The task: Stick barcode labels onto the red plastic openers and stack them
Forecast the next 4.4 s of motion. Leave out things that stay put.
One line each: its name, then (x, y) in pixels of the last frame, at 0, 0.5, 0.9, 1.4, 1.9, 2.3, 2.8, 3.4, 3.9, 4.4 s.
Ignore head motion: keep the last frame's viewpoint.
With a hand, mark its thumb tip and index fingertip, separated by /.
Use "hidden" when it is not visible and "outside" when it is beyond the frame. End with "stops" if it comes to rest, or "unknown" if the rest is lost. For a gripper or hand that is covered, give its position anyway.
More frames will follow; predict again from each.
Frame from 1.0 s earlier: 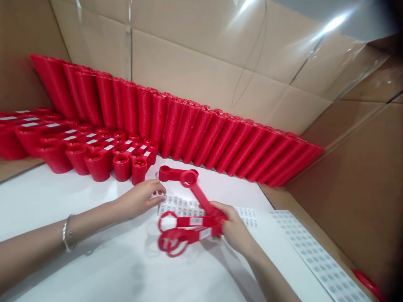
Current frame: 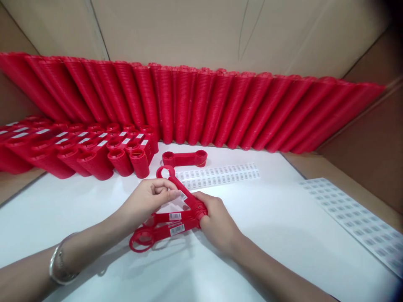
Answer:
bunch of red plastic openers: (175, 218) (175, 220) (175, 219) (173, 221) (176, 219) (182, 207) (186, 203) (182, 213) (180, 218) (180, 217)
narrow barcode label strip: (213, 176) (213, 176) (213, 176) (213, 176) (213, 176) (213, 176) (216, 175) (230, 180) stops
left hand: (182, 190)/(176, 197) (182, 190)/(177, 196) (183, 191)/(177, 198) (185, 195)/(170, 187) (163, 174)/(165, 167) (170, 183)/(165, 191) (173, 178)/(172, 180) (192, 191)/(184, 198) (192, 190)/(183, 198) (190, 188)/(181, 195)
right hand: (199, 216)/(183, 209) (200, 217)/(184, 210) (200, 218)/(182, 208) (201, 221)/(181, 210) (203, 219)/(184, 207) (206, 209)/(190, 198) (209, 207)/(196, 197) (208, 214)/(194, 208) (207, 217)/(188, 205) (205, 214)/(190, 209)

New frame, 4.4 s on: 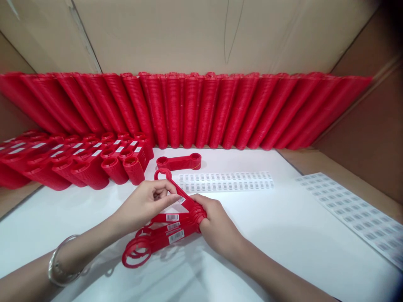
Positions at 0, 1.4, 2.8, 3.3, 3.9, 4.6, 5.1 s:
bunch of red plastic openers: (173, 223) (169, 231) (194, 199) (194, 198) (189, 205) (189, 207) (185, 216)
narrow barcode label strip: (224, 181) (224, 181) (224, 181) (232, 188) (239, 186) stops
left hand: (181, 193)/(173, 201) (181, 199)/(172, 193) (185, 173)/(181, 180) (180, 177)/(180, 180) (198, 180)/(192, 188) (197, 182)/(192, 190) (193, 181)/(179, 172)
right hand: (198, 218)/(183, 214) (200, 225)/(183, 217) (219, 203)/(202, 190) (219, 204)/(202, 190) (216, 209)/(202, 201) (214, 210)/(194, 195) (212, 217)/(191, 200)

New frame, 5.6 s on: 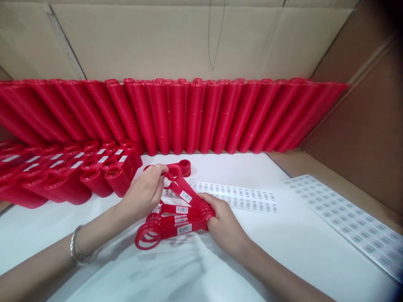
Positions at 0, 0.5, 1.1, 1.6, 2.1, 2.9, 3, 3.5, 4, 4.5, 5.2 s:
bunch of red plastic openers: (180, 215) (190, 206) (189, 209) (188, 208) (185, 217) (181, 224) (181, 224) (180, 225) (180, 226) (179, 229) (183, 219)
narrow barcode label strip: (227, 195) (224, 183) (222, 188) (221, 186) (224, 204) (228, 204) stops
left hand: (162, 179)/(168, 176) (177, 180)/(177, 182) (174, 187)/(175, 188) (177, 185)/(179, 178) (169, 197)/(174, 194) (189, 195)/(186, 205) (188, 195)/(185, 205) (189, 194)/(185, 204) (189, 196)/(185, 204) (187, 198)/(177, 185) (169, 177)/(170, 168)
right hand: (207, 220)/(185, 203) (213, 211)/(198, 199) (215, 214)/(201, 206) (215, 215)/(198, 204) (212, 219)/(191, 208) (209, 225)/(188, 214) (208, 224)/(187, 212) (206, 224)/(186, 212) (207, 228)/(190, 219) (207, 231)/(184, 215) (211, 223)/(189, 205)

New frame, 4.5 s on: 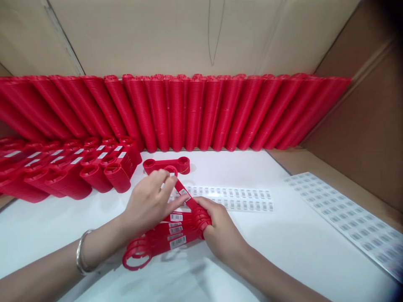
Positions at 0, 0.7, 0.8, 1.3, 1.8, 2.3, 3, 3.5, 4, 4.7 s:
bunch of red plastic openers: (175, 225) (179, 215) (181, 212) (181, 211) (181, 213) (182, 212) (178, 219) (177, 220) (174, 226) (185, 205)
left hand: (184, 194)/(174, 181) (167, 173)/(168, 164) (166, 174)/(167, 167) (166, 175)/(166, 173) (173, 184)/(169, 193) (173, 189)/(175, 191) (186, 188)/(182, 194) (186, 189)/(183, 196) (184, 188)/(171, 174) (179, 178)/(175, 175)
right hand: (203, 227)/(180, 211) (207, 219)/(186, 201) (207, 216)/(187, 199) (207, 216)/(187, 198) (207, 217)/(186, 199) (207, 216)/(188, 201) (204, 219)/(183, 205) (205, 222)/(187, 213) (203, 226)/(180, 209) (210, 211)/(192, 195)

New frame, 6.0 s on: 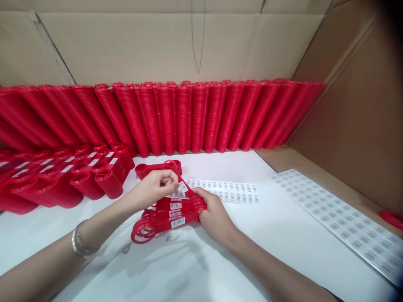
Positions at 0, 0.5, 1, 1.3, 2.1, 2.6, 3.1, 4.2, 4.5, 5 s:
bunch of red plastic openers: (174, 211) (173, 213) (173, 213) (171, 215) (162, 227) (154, 231) (135, 246) (193, 166) (201, 167) (201, 167)
left hand: (181, 185)/(175, 189) (181, 185)/(175, 187) (181, 183)/(176, 187) (179, 186)/(175, 188) (156, 201)/(157, 205) (149, 246)/(156, 224) (145, 255)/(150, 243) (161, 176)/(160, 172) (155, 177)/(156, 175) (154, 177)/(155, 176)
right hand: (198, 210)/(185, 201) (198, 213)/(181, 201) (199, 213)/(180, 201) (199, 216)/(181, 204) (199, 217)/(181, 207) (192, 224)/(181, 211) (160, 239)/(163, 245) (191, 164)/(188, 162) (174, 175)/(178, 178) (179, 172)/(184, 175)

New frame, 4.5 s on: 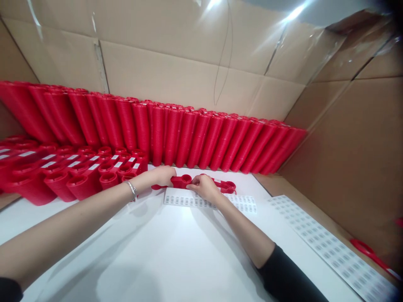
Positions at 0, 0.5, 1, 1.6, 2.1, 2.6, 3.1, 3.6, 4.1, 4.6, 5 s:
narrow barcode label strip: (208, 200) (208, 200) (208, 200) (208, 200) (208, 200) (208, 200) (208, 200) (208, 200) (208, 200) (202, 218) (207, 213)
small stack of red plastic openers: (172, 180) (171, 181) (171, 180) (171, 179) (171, 179) (173, 170) (189, 192) (212, 184) (186, 198) stops
single red plastic opener: hidden (218, 191) (212, 191) (216, 176) (217, 177) hidden hidden hidden hidden hidden hidden
left hand: (172, 185)/(171, 184) (171, 185)/(170, 184) (171, 184)/(170, 183) (171, 182)/(170, 183) (171, 182)/(170, 182) (173, 177)/(169, 177) (184, 196)/(182, 196) (194, 195)/(198, 187) (168, 208)/(176, 204) (179, 208)/(173, 213) (189, 200)/(182, 207)
right hand: (189, 186)/(191, 189) (192, 183)/(196, 186) (206, 190)/(209, 191) (216, 174)/(212, 174) (211, 171)/(212, 174) (212, 180)/(211, 181) (204, 193)/(195, 190) (220, 204)/(217, 204) (201, 219)/(197, 220) stops

